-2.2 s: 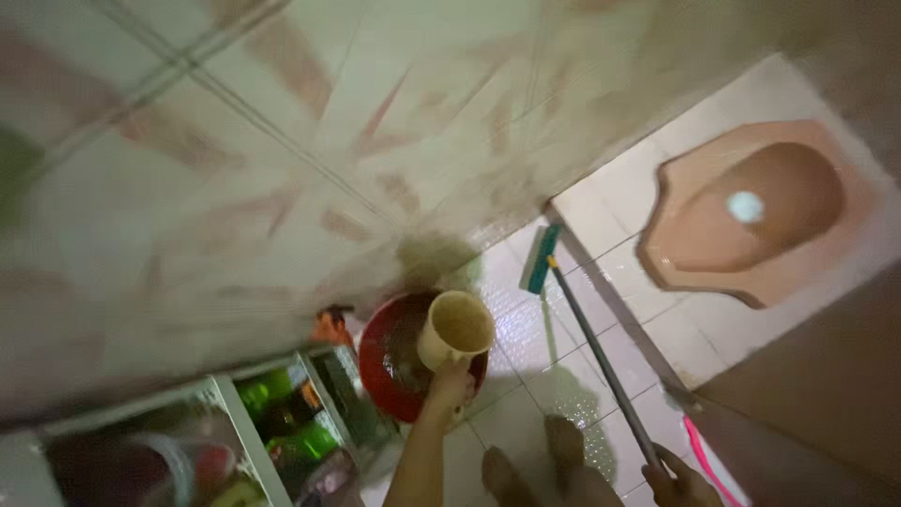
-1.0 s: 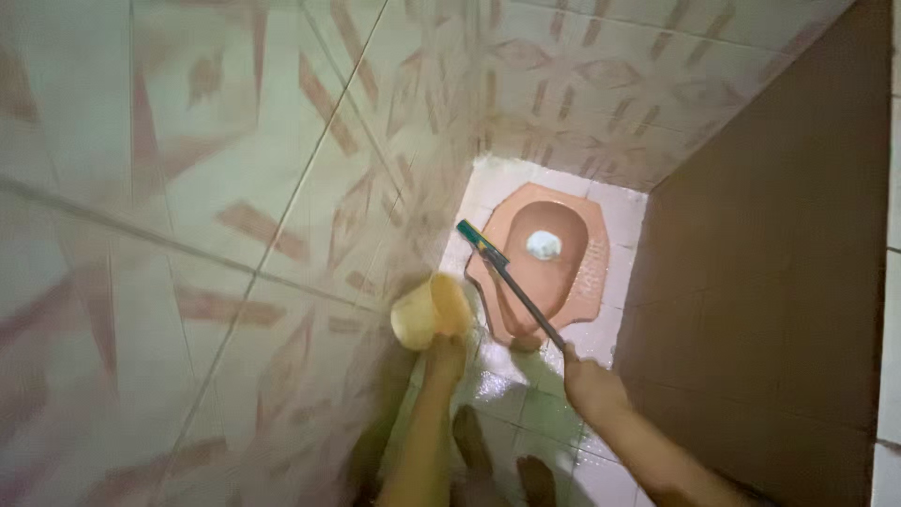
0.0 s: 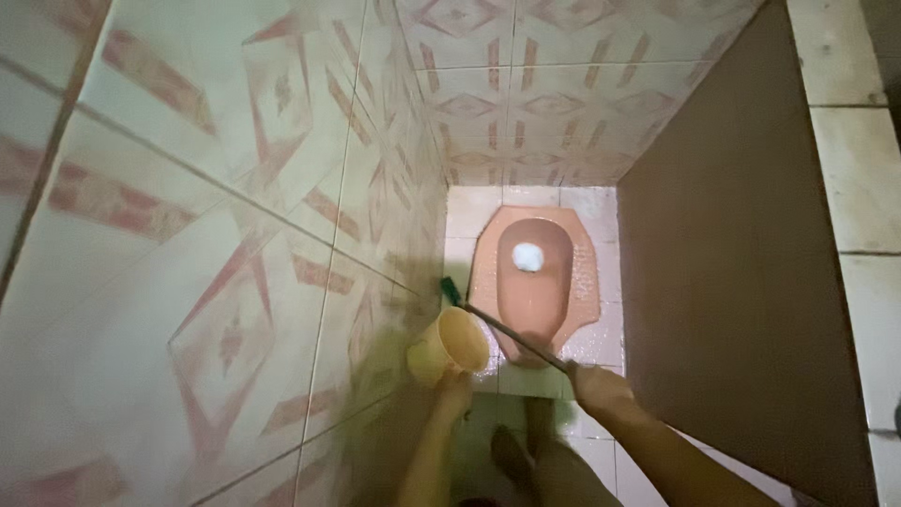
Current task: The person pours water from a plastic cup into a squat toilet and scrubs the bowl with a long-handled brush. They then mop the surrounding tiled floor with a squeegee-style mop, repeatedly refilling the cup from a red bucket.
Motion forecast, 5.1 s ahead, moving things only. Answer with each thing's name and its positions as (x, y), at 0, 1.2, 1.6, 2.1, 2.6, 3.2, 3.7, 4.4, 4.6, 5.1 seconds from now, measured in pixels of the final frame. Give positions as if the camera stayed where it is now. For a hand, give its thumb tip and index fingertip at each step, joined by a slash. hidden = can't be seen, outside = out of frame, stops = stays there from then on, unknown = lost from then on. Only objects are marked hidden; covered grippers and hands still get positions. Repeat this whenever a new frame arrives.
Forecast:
cream plastic dipper cup: (449, 348) (464, 263) (491, 155) (460, 227) (455, 248) (471, 257) (484, 262) (484, 278) (494, 285) (507, 299)
long-handled green and yellow scrub brush: (517, 338) (560, 237) (582, 247) (547, 207) (626, 280) (626, 323) (606, 323) (628, 419) (629, 382) (627, 406)
left hand: (463, 364)/(467, 371) (489, 280)/(490, 294) (494, 190)/(493, 205) (475, 262)/(473, 275) (472, 275)/(471, 289) (485, 286)/(481, 300) (496, 296)/(490, 310) (497, 308)/(490, 321) (506, 318)/(497, 331) (518, 334)/(507, 347)
right hand: (578, 377)/(579, 375) (605, 282)/(600, 283) (621, 324)/(622, 332) (584, 239)/(588, 237) (645, 340)/(645, 347) (636, 378)/(638, 381) (566, 379)/(573, 378) (616, 480)/(636, 468) (615, 447)/(623, 443) (615, 476)/(623, 475)

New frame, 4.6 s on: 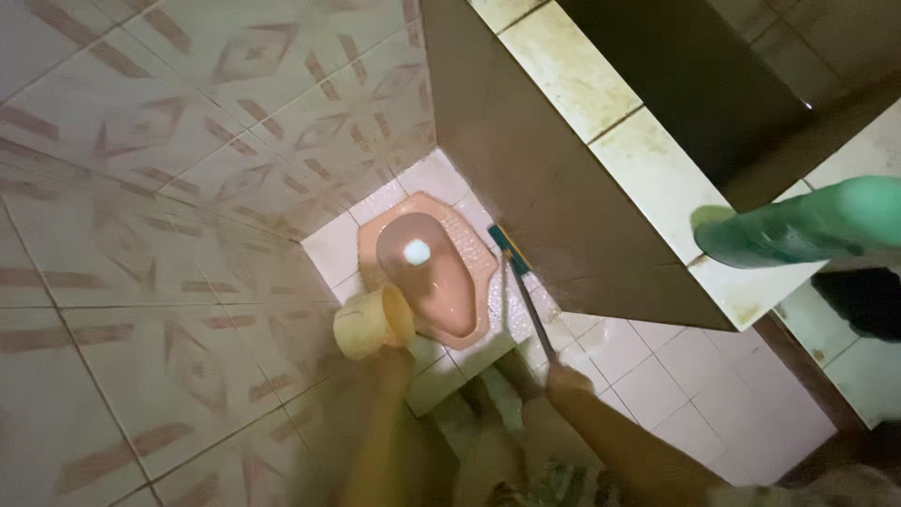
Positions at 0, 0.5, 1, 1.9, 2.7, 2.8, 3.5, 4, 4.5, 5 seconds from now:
cream plastic dipper cup: (373, 323) (391, 327) (405, 345) (476, 474) outside outside (502, 503) (504, 488) (492, 465) (493, 466)
long-handled green and yellow scrub brush: (534, 314) (544, 334) (567, 340) (642, 381) (597, 383) (631, 368) (628, 378) (628, 341) (619, 353) (588, 344)
left hand: (401, 342)/(404, 356) (419, 350)/(420, 365) (437, 365)/(437, 380) (516, 473)/(517, 484) outside outside outside (546, 492)/(548, 506) (534, 466)/(532, 479) (534, 467)/(533, 481)
right hand: (553, 375)/(559, 365) (567, 397)/(574, 389) (595, 399)/(598, 394) (707, 397)/(709, 394) (657, 406)/(644, 395) (685, 403)/(674, 391) (673, 416)/(672, 408) (678, 368)/(670, 355) (657, 373)/(639, 345) (646, 387)/(630, 360)

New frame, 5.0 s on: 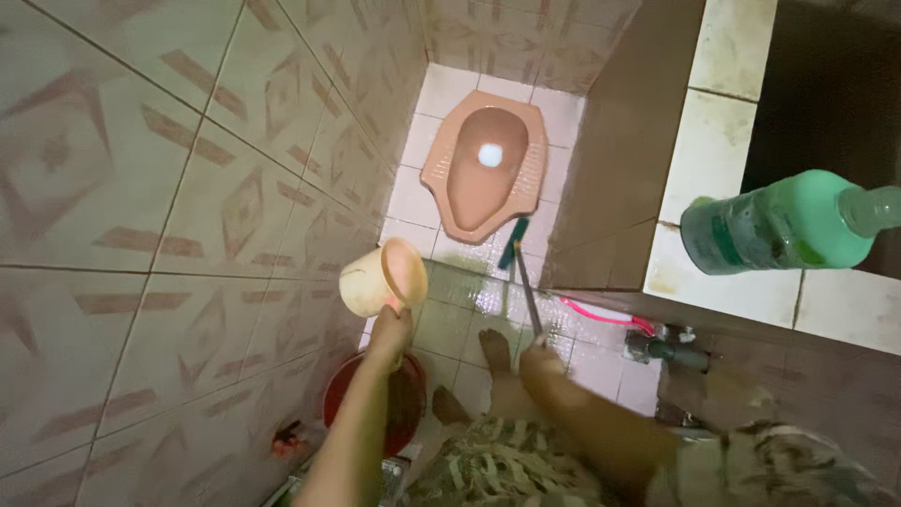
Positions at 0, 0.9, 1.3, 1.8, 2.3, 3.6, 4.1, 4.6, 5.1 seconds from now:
cream plastic dipper cup: (383, 279) (373, 280) (377, 281) (372, 282) (366, 281) (368, 289) (359, 288) (370, 303) (352, 350)
long-handled green and yellow scrub brush: (529, 296) (558, 280) (537, 292) (492, 299) (504, 292) (530, 310) (455, 280) (534, 317) (483, 304)
left hand: (407, 306)/(397, 317) (401, 316)/(389, 325) (399, 312)/(390, 323) (400, 310)/(390, 321) (392, 313)/(391, 324) (390, 313)/(385, 322) (384, 317)/(386, 327) (392, 331)/(392, 339) (373, 366)/(376, 374)
right hand: (536, 360)/(546, 335) (547, 350)/(561, 332) (531, 371)/(546, 356) (498, 349)/(509, 344) (524, 351)/(523, 343) (562, 363)/(555, 355) (486, 317)/(494, 340) (546, 367)/(549, 394) (521, 348)/(534, 360)

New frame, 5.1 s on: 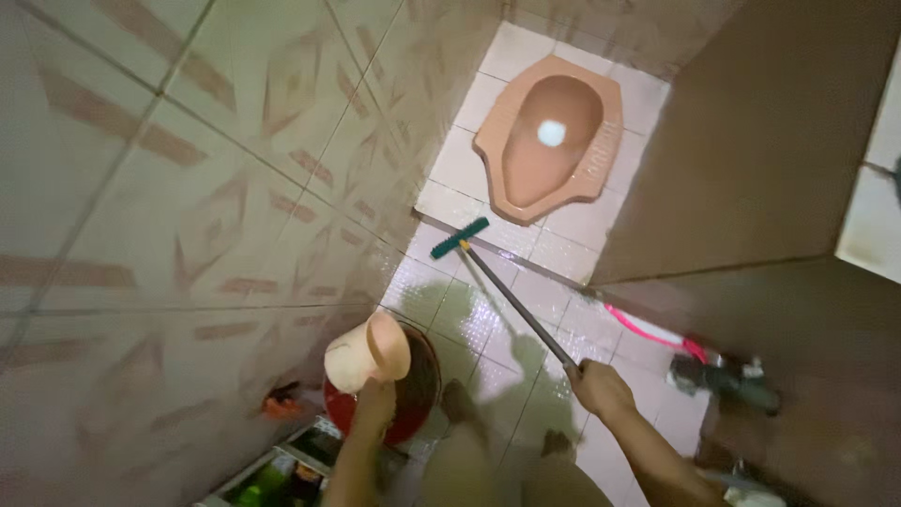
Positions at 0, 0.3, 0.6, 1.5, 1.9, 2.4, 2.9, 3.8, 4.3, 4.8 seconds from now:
cream plastic dipper cup: (367, 353) (391, 317) (395, 299) (384, 309) (370, 308) (364, 313) (370, 312) (372, 302) (360, 313) (352, 311)
long-handled green and yellow scrub brush: (521, 310) (486, 277) (473, 304) (481, 308) (475, 313) (463, 286) (464, 289) (455, 282) (453, 289) (447, 285)
left hand: (390, 374)/(392, 383) (410, 342)/(406, 349) (416, 322)/(408, 306) (405, 325)/(411, 320) (394, 328)/(397, 321) (387, 329)/(387, 321) (393, 328)/(387, 317) (394, 318)/(394, 313) (384, 330)/(380, 322) (377, 334)/(373, 328)
right hand: (567, 366)/(580, 381) (539, 317)/(549, 302) (513, 333)/(521, 322) (516, 330)/(508, 313) (479, 326)/(480, 323) (470, 297)/(474, 289) (475, 299)/(475, 291) (474, 301)/(474, 293) (467, 301)/(464, 290) (463, 305)/(456, 291)

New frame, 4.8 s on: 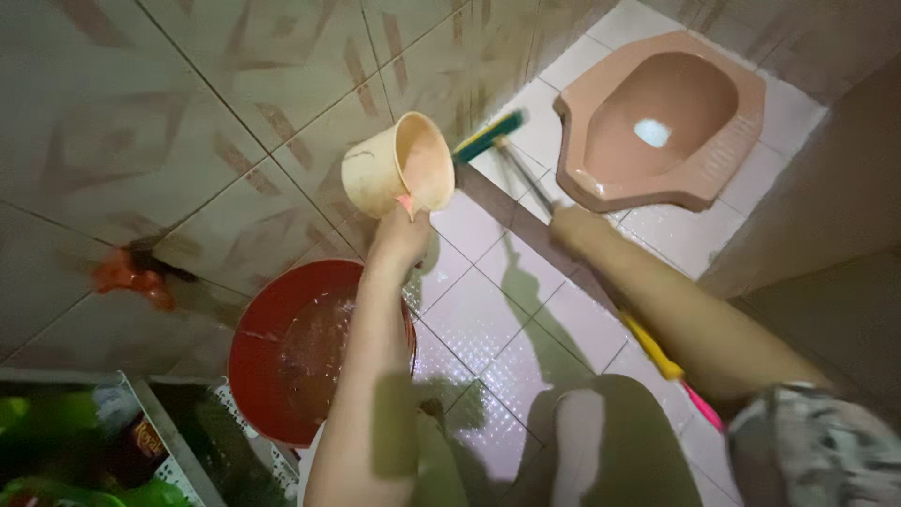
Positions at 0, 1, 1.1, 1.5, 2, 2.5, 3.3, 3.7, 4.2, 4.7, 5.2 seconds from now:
cream plastic dipper cup: (398, 166) (382, 184) (384, 186) (368, 175) (358, 184) (353, 192) (333, 210) (327, 213) (325, 202) (323, 216) (319, 205)
long-handled green and yellow scrub brush: (545, 203) (533, 268) (541, 264) (509, 303) (498, 292) (502, 283) (491, 323) (481, 271) (479, 246) (480, 251) (483, 234)
left hand: (423, 217)/(418, 216) (415, 225)/(405, 220) (412, 230)/(400, 226) (394, 218)/(386, 213) (376, 236)/(360, 240) (374, 242)/(367, 253) (357, 247)/(346, 251) (356, 247)/(361, 244) (350, 249)/(354, 238) (348, 262)/(346, 263) (351, 246)/(350, 241)
right hand: (560, 238)/(553, 221) (537, 279)/(541, 278) (543, 283)/(542, 264) (507, 321)/(503, 295) (496, 306)/(495, 286) (493, 291)/(496, 269) (490, 341)/(498, 311) (496, 294)/(507, 291) (496, 274)/(506, 292) (503, 286)/(515, 303) (497, 270)/(511, 280)

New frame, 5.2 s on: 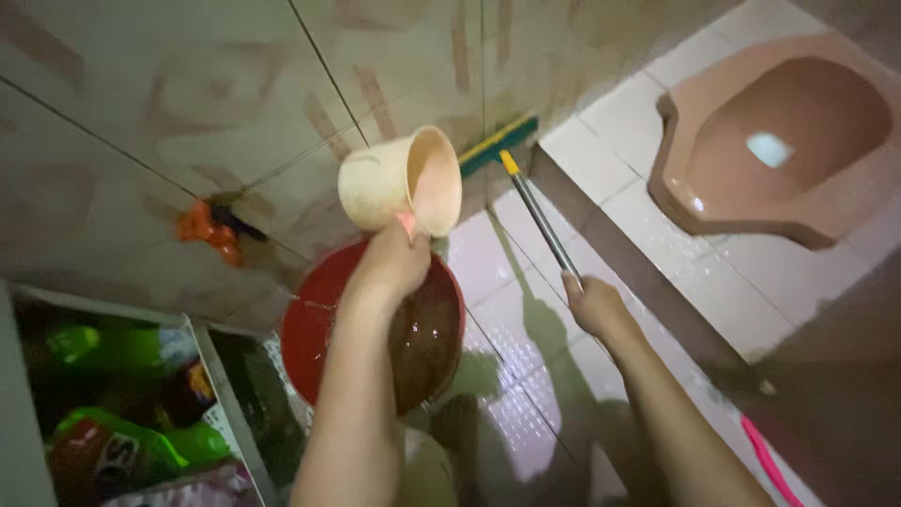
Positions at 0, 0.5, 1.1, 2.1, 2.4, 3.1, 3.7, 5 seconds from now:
cream plastic dipper cup: (400, 182) (405, 190) (410, 188) (401, 196) (410, 190) (406, 195) (361, 235) (445, 198)
long-handled green and yellow scrub brush: (552, 239) (548, 249) (544, 253) (514, 285) (515, 279) (549, 255) (508, 284) (588, 379)
left hand: (424, 228)/(422, 223) (429, 234)/(422, 224) (432, 235)/(417, 231) (411, 247)/(395, 255) (421, 235)/(412, 237) (425, 241)/(403, 243) (376, 276)/(375, 270) (429, 160)/(435, 170)
right hand: (561, 280)/(573, 292) (558, 273)/(570, 291) (552, 281)/(566, 300) (530, 311)/(538, 326) (524, 297)/(536, 321) (556, 271)/(568, 287) (519, 316)/(528, 321) (563, 349)/(561, 360)

